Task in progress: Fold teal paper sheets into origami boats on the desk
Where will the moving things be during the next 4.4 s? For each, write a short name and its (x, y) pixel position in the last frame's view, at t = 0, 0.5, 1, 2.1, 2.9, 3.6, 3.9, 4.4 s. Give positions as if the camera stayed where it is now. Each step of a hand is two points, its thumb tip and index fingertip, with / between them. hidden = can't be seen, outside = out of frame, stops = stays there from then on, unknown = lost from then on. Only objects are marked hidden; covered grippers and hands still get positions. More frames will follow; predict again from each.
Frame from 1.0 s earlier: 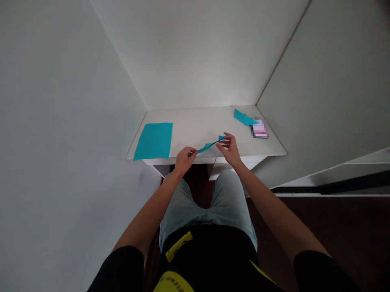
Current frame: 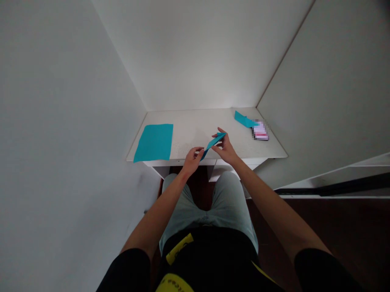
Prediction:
teal folded paper boat: (213, 143) (211, 144) (207, 146) (205, 148) (206, 147) (206, 149) stops
left hand: (203, 150)/(203, 149) (206, 155)/(204, 147) (201, 149)/(204, 149) (196, 146)/(198, 143) (206, 152)/(206, 144) (206, 151)/(206, 140) (201, 153)/(202, 142) (196, 150)/(198, 147)
right hand: (211, 147)/(217, 127) (207, 150)/(217, 129) (211, 148)/(212, 137) (217, 146)/(214, 145) (211, 149)/(211, 147) (211, 151)/(206, 145) (209, 154)/(205, 145) (211, 152)/(208, 147)

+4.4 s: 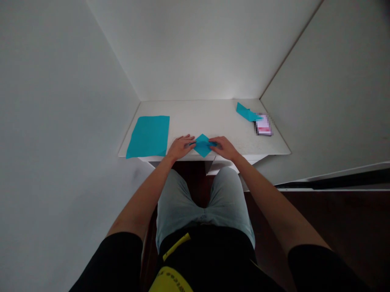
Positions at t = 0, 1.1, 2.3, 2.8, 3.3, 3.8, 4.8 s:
teal folded paper boat: (203, 145) (203, 144) (207, 145) (206, 150) (208, 149) (206, 134) (209, 138)
left hand: (195, 145)/(197, 142) (193, 141)/(197, 136) (196, 147)/(199, 144) (196, 157)/(202, 147) (198, 157)/(202, 148) (199, 139)/(197, 141) (207, 148)/(203, 133)
right hand: (210, 148)/(207, 142) (208, 152)/(207, 138) (218, 143)/(216, 143) (210, 147)/(207, 143) (214, 155)/(214, 142) (218, 141)/(218, 133) (207, 142)/(207, 142)

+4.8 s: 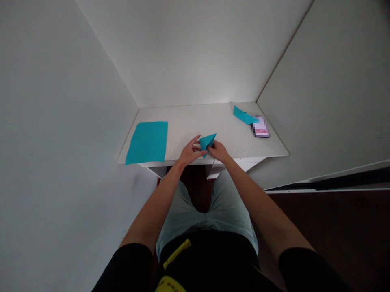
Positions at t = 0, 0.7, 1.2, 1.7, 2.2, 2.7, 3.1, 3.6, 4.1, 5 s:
teal folded paper boat: (207, 142) (203, 146) (202, 147) (202, 149) (204, 144) (202, 139) (202, 142) stops
left hand: (206, 152)/(201, 137) (198, 144)/(199, 139) (201, 149)/(197, 140) (199, 142)/(200, 145) (195, 136)/(195, 141) (184, 133)/(186, 138) (200, 145)/(196, 139) (198, 140)/(195, 142) (187, 133)/(190, 141) (185, 133)/(189, 136)
right hand: (206, 146)/(205, 146) (207, 144)/(204, 139) (205, 147)/(204, 141) (205, 143)/(207, 147) (211, 137)/(212, 142) (217, 135)/(219, 137) (215, 136)/(216, 138) (207, 142)/(208, 149) (216, 134)/(209, 142) (210, 142)/(213, 143)

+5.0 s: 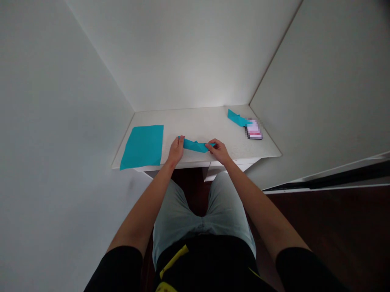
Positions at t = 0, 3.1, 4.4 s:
teal folded paper boat: (196, 146) (236, 124) (236, 124)
teal paper sheet: (143, 146) (181, 149) (199, 146)
left hand: (181, 136)/(185, 139) (186, 163)/(193, 159) (183, 141)/(182, 140)

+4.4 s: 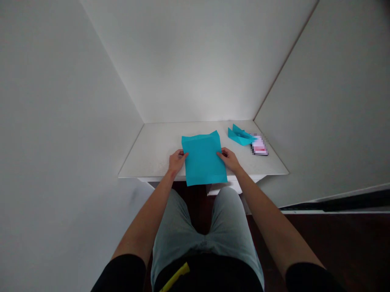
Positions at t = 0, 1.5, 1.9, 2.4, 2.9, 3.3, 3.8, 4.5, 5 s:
left hand: (187, 153)/(187, 152) (189, 154)/(189, 155) (186, 157)/(189, 153) (183, 154)/(190, 153) (200, 170)/(200, 154) (202, 170)/(199, 153) (196, 164)/(200, 156) (208, 172)/(206, 158) (208, 172)/(207, 158)
right hand: (217, 154)/(217, 154) (218, 153)/(220, 152) (220, 154)/(221, 152) (226, 149)/(221, 149) (196, 163)/(197, 153) (217, 157)/(218, 148) (216, 157)/(219, 149) stops

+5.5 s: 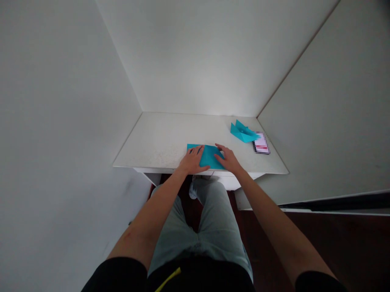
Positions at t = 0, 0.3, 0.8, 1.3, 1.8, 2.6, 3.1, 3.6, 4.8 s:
left hand: (209, 166)/(206, 147) (210, 167)/(209, 151) (209, 168)/(208, 155) (209, 167)/(210, 156) (209, 168)/(209, 161) (195, 150)/(189, 145) (198, 148)/(191, 144) (209, 162)/(206, 155) (198, 170)/(196, 156)
right hand: (215, 154)/(214, 145) (211, 163)/(208, 159) (206, 155)/(205, 148) (221, 170)/(220, 159) (207, 153)/(205, 145) (207, 171)/(208, 152) (207, 171)/(208, 152) (207, 170)/(208, 152) (200, 157)/(199, 146)

